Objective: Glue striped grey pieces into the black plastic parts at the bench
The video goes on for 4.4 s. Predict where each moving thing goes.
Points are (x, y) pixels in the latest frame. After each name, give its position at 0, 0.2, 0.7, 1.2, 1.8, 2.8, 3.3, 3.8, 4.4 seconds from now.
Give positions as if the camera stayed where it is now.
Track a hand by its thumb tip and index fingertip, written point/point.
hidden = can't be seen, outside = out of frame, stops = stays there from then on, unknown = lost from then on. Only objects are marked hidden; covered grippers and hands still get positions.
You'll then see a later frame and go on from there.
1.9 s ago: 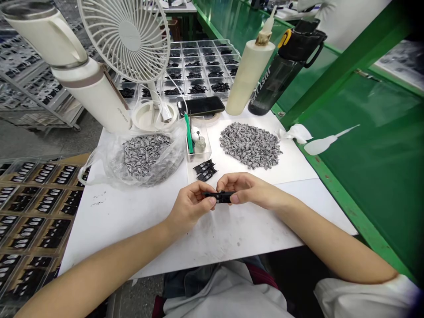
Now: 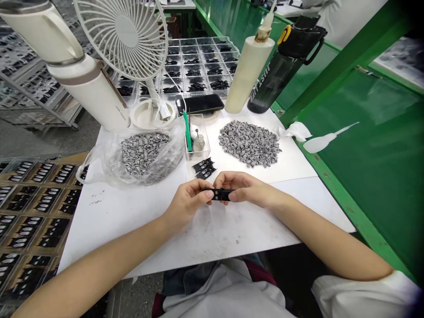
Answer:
black plastic part: (219, 194) (217, 195) (222, 199) (230, 212) (228, 206) (238, 236) (225, 203) (224, 202) (230, 222)
small white glue bottle with thin nozzle: (321, 142) (321, 142) (321, 142) (321, 142) (321, 142) (321, 142) (321, 142) (302, 158) (259, 196)
left hand: (214, 193)/(214, 192) (213, 193)/(208, 195) (218, 204)/(215, 201) (221, 216)/(223, 211) (221, 208)/(219, 204) (225, 245)/(231, 245) (220, 200)/(216, 204) (218, 200)/(216, 202) (223, 226)/(224, 222)
right hand: (229, 200)/(219, 190) (227, 198)/(217, 191) (231, 205)/(221, 195) (240, 220)/(228, 208) (238, 214)/(226, 203) (265, 206)/(245, 192) (322, 151)/(325, 138) unknown

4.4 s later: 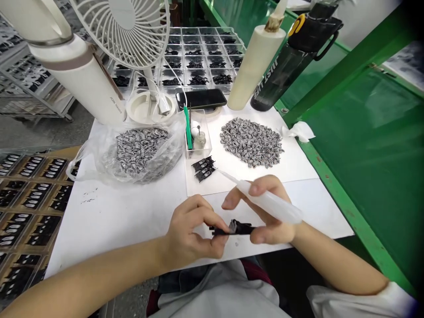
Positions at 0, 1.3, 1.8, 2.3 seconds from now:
black plastic part: (233, 229) (223, 207) (225, 206) (217, 200)
small white glue bottle with thin nozzle: (268, 203) (301, 158) (334, 147) (334, 147)
left hand: (224, 231)/(226, 227) (217, 208)/(210, 205) (218, 203)/(214, 202) (216, 198)/(212, 199)
right hand: (257, 242)/(255, 193) (311, 166)/(308, 140) (324, 155)/(322, 145) (222, 199)/(218, 185)

